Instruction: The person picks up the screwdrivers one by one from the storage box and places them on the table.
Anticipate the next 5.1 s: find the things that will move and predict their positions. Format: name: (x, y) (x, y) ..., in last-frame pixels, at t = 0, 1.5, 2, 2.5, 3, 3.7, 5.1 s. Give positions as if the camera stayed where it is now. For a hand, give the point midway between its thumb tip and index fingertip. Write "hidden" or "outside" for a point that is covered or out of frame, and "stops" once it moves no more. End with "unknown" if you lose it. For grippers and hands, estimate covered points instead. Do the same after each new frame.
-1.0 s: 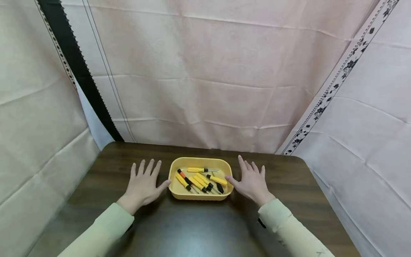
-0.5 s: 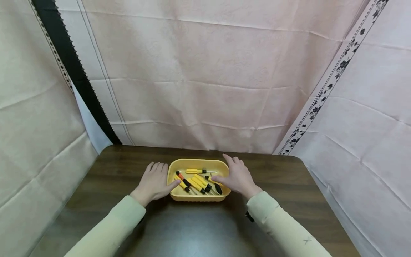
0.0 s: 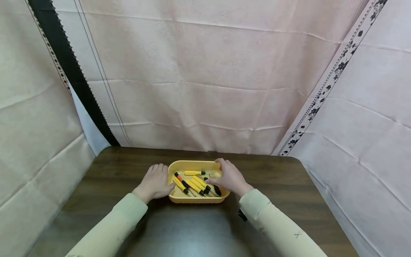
yellow screwdriver with black collar: (209, 181) (208, 181) (208, 181) (208, 179) (228, 171) (243, 181) (242, 185)
right hand: (209, 171) (207, 179) (210, 182) (208, 181) (224, 166) (241, 179) (241, 186)

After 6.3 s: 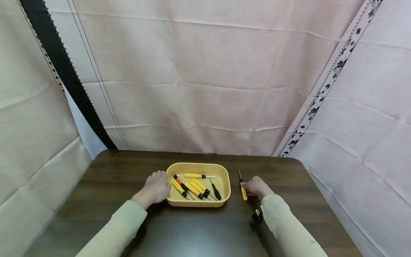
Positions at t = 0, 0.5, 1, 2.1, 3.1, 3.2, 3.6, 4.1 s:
yellow screwdriver with black collar: (204, 188) (204, 188) (204, 188) (204, 188) (200, 186) (200, 185) (200, 185) (203, 177)
right hand: (241, 187) (242, 178) (211, 177) (199, 185) (198, 188) (198, 188) (198, 186) (200, 178)

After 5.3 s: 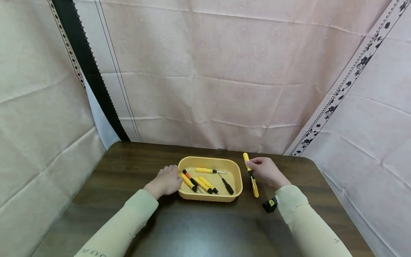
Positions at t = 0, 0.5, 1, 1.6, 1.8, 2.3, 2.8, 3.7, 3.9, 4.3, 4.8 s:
yellow screwdriver with black collar: (249, 167) (259, 173) (260, 180) stops
right hand: (246, 164) (257, 168) (257, 175) (256, 176) (256, 176) (256, 176) (257, 175) (259, 169) (255, 162) (238, 157) (217, 164)

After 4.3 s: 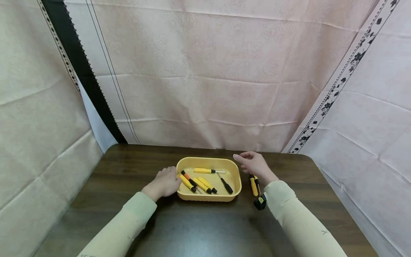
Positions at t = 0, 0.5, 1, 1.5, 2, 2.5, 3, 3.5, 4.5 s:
yellow screwdriver with black collar: (211, 188) (211, 188) (211, 188) (211, 188) (211, 188) (210, 187) (210, 187) (213, 184) (233, 163)
right hand: (236, 156) (215, 164) (208, 175) (206, 179) (205, 181) (205, 184) (204, 185) (208, 180) (230, 157)

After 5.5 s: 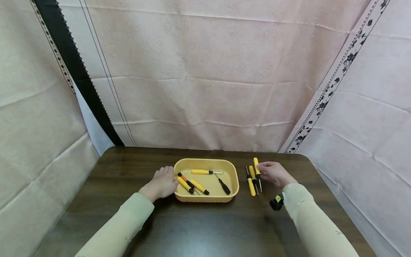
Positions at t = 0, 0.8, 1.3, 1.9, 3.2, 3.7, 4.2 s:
right hand: (255, 167) (258, 176) (257, 174) (257, 174) (251, 158) (234, 154) (223, 158)

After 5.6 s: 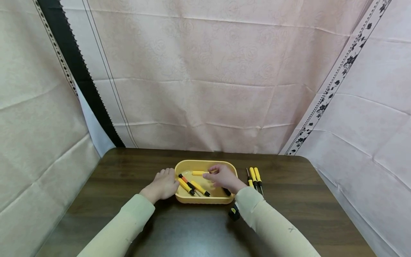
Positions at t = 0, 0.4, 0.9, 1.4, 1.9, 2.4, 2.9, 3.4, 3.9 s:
yellow screwdriver with black collar: (204, 191) (204, 191) (204, 191) (205, 190) (207, 189) (207, 186) (228, 168) (254, 170) (265, 177)
right hand: (204, 174) (200, 181) (200, 185) (201, 186) (202, 187) (202, 183) (224, 165) (251, 165) (262, 172)

